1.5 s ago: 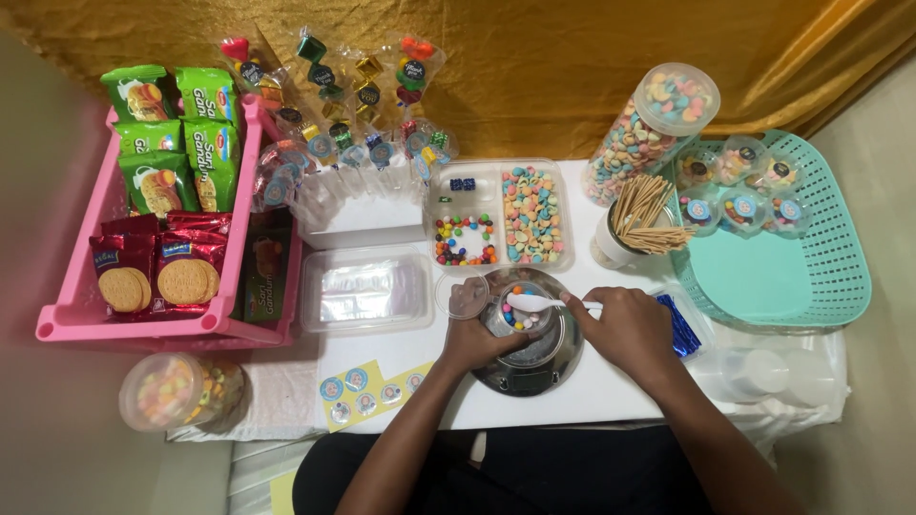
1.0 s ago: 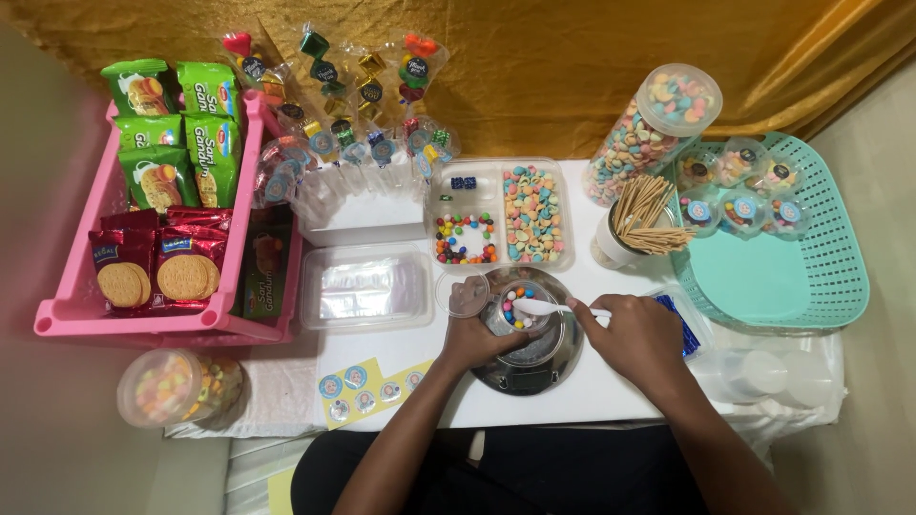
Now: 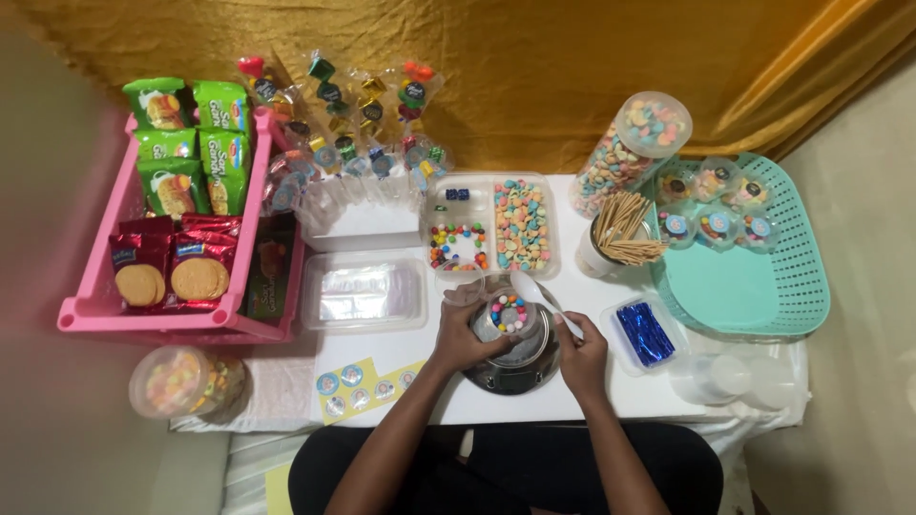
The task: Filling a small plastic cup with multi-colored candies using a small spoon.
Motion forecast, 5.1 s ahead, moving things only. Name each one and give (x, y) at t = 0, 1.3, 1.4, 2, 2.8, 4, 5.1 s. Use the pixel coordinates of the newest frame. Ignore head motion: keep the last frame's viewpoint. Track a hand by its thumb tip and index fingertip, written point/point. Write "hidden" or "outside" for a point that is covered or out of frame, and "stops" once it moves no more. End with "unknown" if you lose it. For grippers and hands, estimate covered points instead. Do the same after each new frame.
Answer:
small white plastic spoon: (541, 300) (548, 291) (551, 290) (569, 285) (527, 260) (476, 240) (530, 319)
right hand: (561, 319)/(560, 317) (564, 325)/(557, 320) (567, 326)/(560, 320) (575, 329)/(571, 320) (522, 251)/(537, 246) (499, 230)/(505, 233) (557, 317)/(569, 326)

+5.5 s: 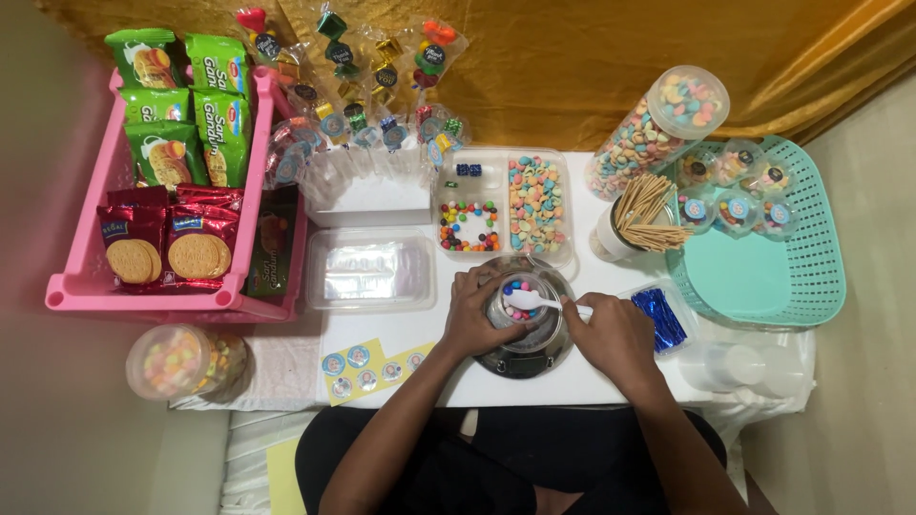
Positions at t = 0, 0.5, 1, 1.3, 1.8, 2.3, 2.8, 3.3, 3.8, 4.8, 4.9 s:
small white plastic spoon: (541, 302) (542, 310) (511, 231) (485, 224) (482, 223) (483, 224) (487, 219) (537, 258) (538, 303) (561, 280) (557, 261)
right hand: (570, 299)/(581, 311) (570, 304)/(586, 324) (539, 231)/(543, 226) (511, 214)/(513, 210) (506, 211)/(510, 213) (502, 214)/(507, 214) (512, 209)/(515, 210) (573, 248)/(576, 251) (564, 300)/(578, 303) (597, 286)/(606, 288) (589, 266)/(599, 269)

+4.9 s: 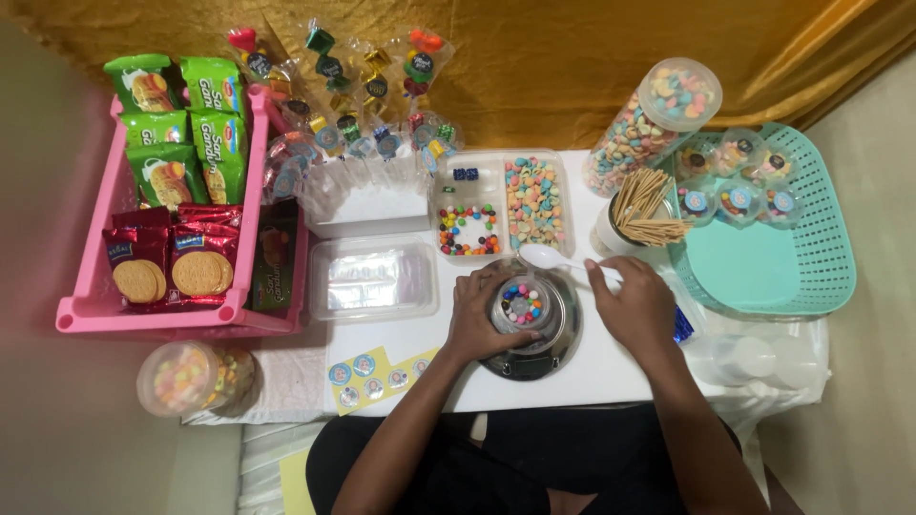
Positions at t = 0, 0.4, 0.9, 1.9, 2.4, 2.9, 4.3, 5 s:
small white plastic spoon: (558, 262) (511, 239) (489, 223) (538, 221) (555, 299) (550, 312) (503, 231) (492, 228)
right hand: (590, 266)/(601, 268) (525, 232)/(536, 236) (506, 220)/(514, 220) (541, 215)/(551, 215) (588, 298)/(586, 295) (580, 316)/(586, 313) (529, 225)/(533, 222) (515, 218)/(517, 219)

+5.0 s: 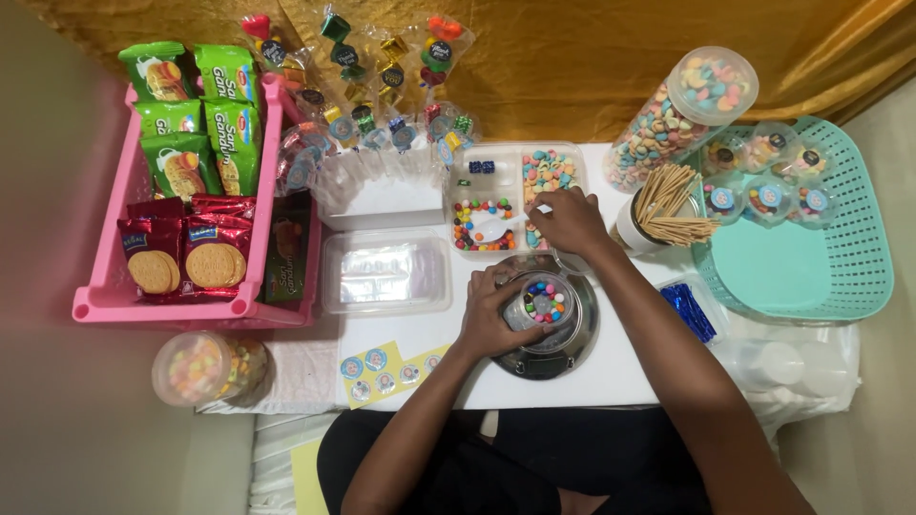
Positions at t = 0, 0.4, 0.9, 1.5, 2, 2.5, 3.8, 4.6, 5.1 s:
small white plastic spoon: (507, 222) (521, 230) (575, 298) (571, 310) (571, 312) (573, 311) (570, 309) (565, 312) (554, 267)
right hand: (531, 212)/(533, 213) (548, 219)/(548, 222) (614, 290)/(616, 291) (600, 310)/(608, 306) (598, 315)/(607, 311) (603, 316)/(612, 312) (603, 315)/(609, 312) (598, 320)/(604, 318) (582, 269)/(597, 265)

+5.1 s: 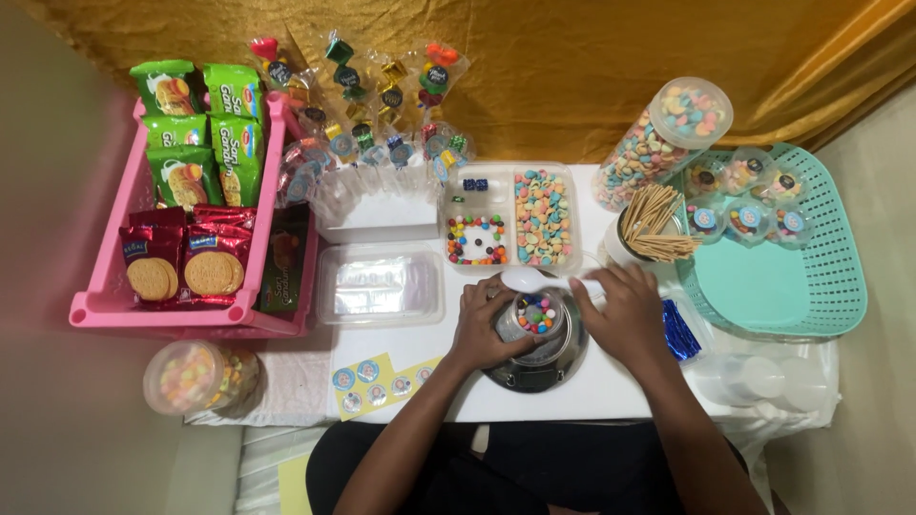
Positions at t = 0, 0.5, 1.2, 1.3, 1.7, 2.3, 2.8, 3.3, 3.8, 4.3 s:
small white plastic spoon: (544, 282) (531, 254) (495, 236) (494, 240) (494, 239) (542, 275) (566, 306) (562, 313) stops
right hand: (571, 284)/(585, 280) (550, 250)/(567, 248) (519, 226)/(524, 222) (518, 227)/(522, 225) (518, 230)/(520, 227) (577, 270)/(582, 267) (593, 307)/(605, 303) (585, 320)/(596, 314) (597, 321)/(610, 316) (586, 324)/(598, 320)

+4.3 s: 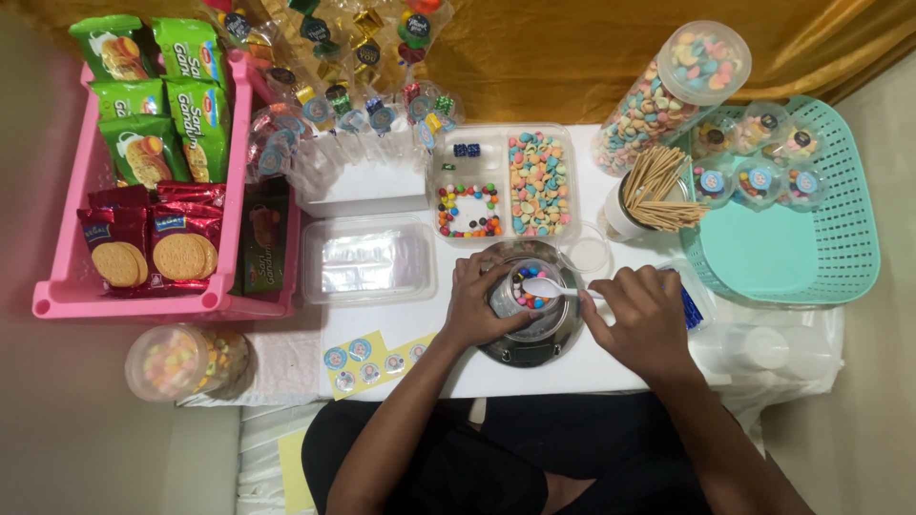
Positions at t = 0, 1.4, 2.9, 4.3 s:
small white plastic spoon: (558, 290) (554, 283) (554, 286) (499, 207)
right hand: (582, 297)/(595, 292) (577, 289)/(589, 282) (575, 295)/(589, 289) (514, 190)/(522, 185)

